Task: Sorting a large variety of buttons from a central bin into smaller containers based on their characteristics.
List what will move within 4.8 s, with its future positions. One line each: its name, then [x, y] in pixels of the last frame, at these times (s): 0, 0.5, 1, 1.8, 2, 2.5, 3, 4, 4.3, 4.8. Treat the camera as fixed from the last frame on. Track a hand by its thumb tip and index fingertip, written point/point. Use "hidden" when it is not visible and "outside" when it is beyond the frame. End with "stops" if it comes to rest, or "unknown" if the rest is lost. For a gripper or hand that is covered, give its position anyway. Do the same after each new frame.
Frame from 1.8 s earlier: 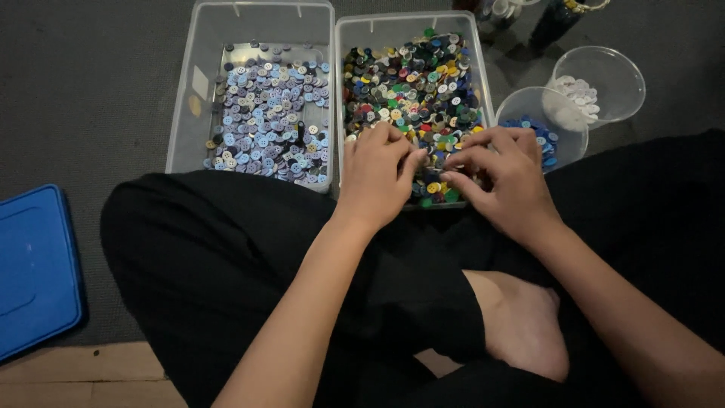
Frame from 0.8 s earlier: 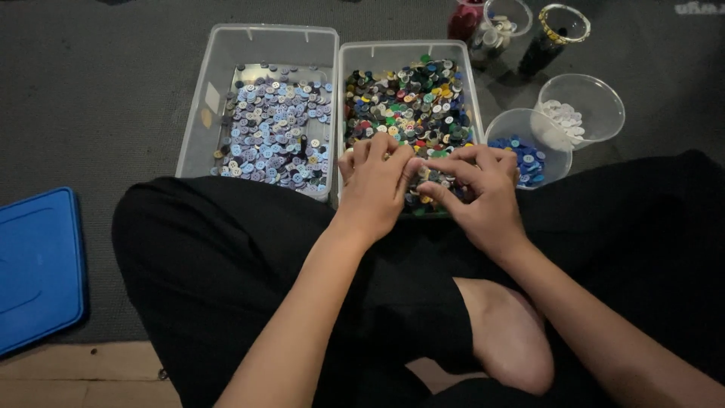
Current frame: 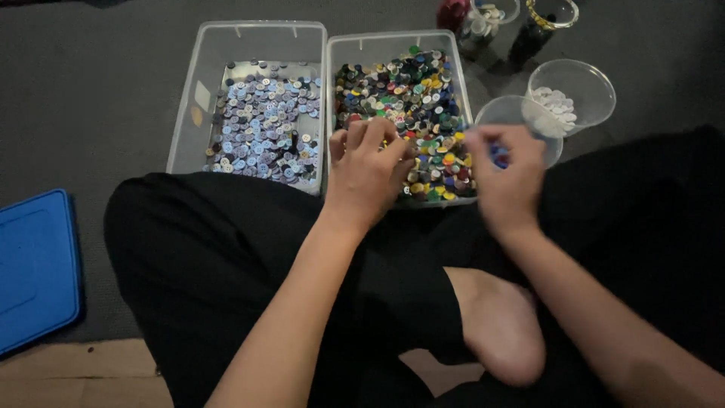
left hand: [413, 164]/[402, 157] [411, 187]/[403, 168] [398, 175]/[399, 167] [419, 173]/[414, 162] [407, 164]/[410, 158] [426, 165]/[411, 159] [425, 168]/[411, 172] [432, 158]/[426, 156] [410, 165]/[415, 154] [408, 166]/[412, 154]
right hand: [465, 134]/[472, 137] [476, 135]/[478, 125] [468, 179]/[465, 170] [486, 160]/[494, 145] [464, 179]/[469, 166] [464, 176]/[472, 167] [457, 175]/[462, 161] [489, 138]/[496, 145] [511, 133]/[518, 121] [504, 129]/[513, 123]

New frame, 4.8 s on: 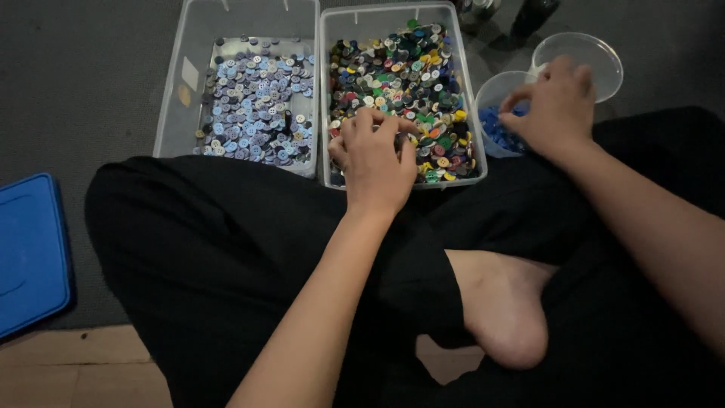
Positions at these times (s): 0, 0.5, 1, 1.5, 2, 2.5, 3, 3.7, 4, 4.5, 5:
left hand: [407, 147]/[411, 135] [408, 150]/[400, 140] [373, 141]/[372, 132] [371, 115]/[368, 105] [374, 101]/[363, 91] [432, 128]/[428, 129] [375, 155]/[376, 141] [378, 142]/[381, 138] [380, 156]/[380, 148] [402, 158]/[390, 158] [394, 132]/[384, 143]
right hand: [506, 109]/[515, 103] [461, 132]/[456, 121] [437, 134]/[441, 132] [490, 100]/[497, 83] [478, 109]/[474, 92] [445, 122]/[449, 116] [435, 153]/[439, 148] [445, 140]/[446, 131] [434, 136]/[438, 134] [469, 136]/[475, 130] [463, 168]/[467, 163]

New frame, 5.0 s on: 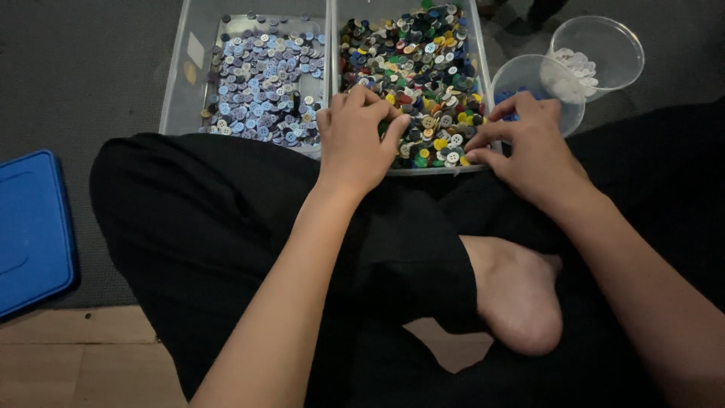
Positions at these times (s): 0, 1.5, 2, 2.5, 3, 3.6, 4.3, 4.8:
left hand: [405, 117]/[394, 128] [437, 140]/[434, 135] [370, 114]/[365, 95] [376, 84]/[364, 89] [435, 107]/[437, 114] [421, 112]/[419, 106] [404, 94]/[397, 96] [395, 110]/[387, 112]
right hand: [475, 157]/[479, 152] [451, 147]/[454, 137] [496, 116]/[502, 83] [493, 116]/[489, 85] [455, 122]/[454, 102] [509, 87]/[531, 112] [485, 106]/[499, 121] [470, 108]/[470, 107]

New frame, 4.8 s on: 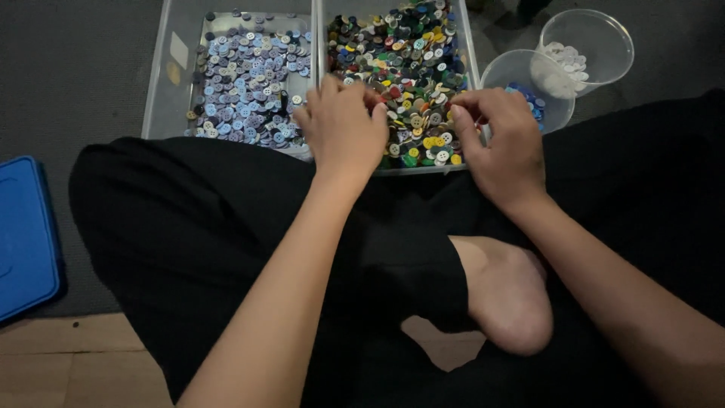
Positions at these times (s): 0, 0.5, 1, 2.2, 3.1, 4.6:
left hand: [380, 109]/[373, 111] [394, 103]/[380, 93] [379, 102]/[388, 130] [335, 135]/[335, 127] [357, 128]/[353, 128] [402, 151]/[382, 127]
right hand: [454, 107]/[454, 105] [463, 117]/[455, 107] [460, 119]/[453, 107] [388, 131]/[391, 119] [429, 104]/[428, 99] [432, 139]/[433, 120]

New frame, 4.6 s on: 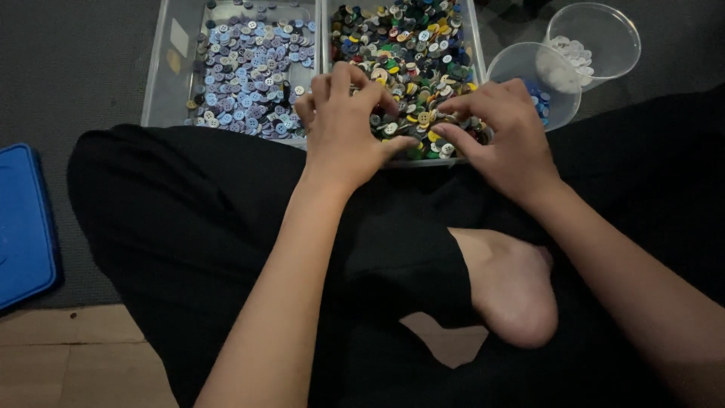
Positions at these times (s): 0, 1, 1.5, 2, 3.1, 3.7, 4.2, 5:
left hand: [409, 143]/[389, 118] [390, 127]/[380, 125] [392, 134]/[386, 134] [384, 132]/[379, 121] [368, 95]/[357, 88] [361, 92]/[351, 102] [421, 119]/[412, 120] [374, 111]/[366, 95]
right hand: [441, 131]/[442, 112] [409, 129]/[411, 123] [429, 146]/[422, 133] [430, 139]/[432, 135] [458, 101]/[461, 97] [522, 94]/[523, 62] [437, 133]/[443, 127] [419, 116]/[416, 97]

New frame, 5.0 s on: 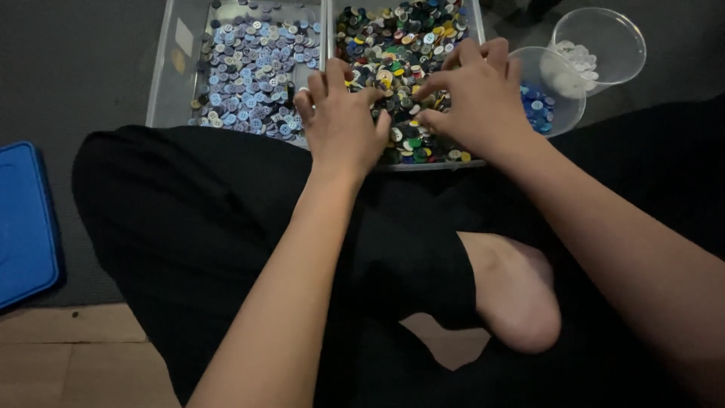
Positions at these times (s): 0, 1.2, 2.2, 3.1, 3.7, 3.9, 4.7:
left hand: [382, 113]/[374, 96] [384, 85]/[384, 97] [395, 117]/[392, 113] [387, 107]/[377, 107] [374, 110]/[379, 106] [388, 118]/[386, 112] [397, 125]/[398, 111]
right hand: [426, 118]/[424, 99] [399, 94]/[400, 77] [534, 69]/[546, 83] [509, 102]/[503, 87] [431, 114]/[426, 104] [410, 115]/[414, 101] [461, 92]/[460, 110]

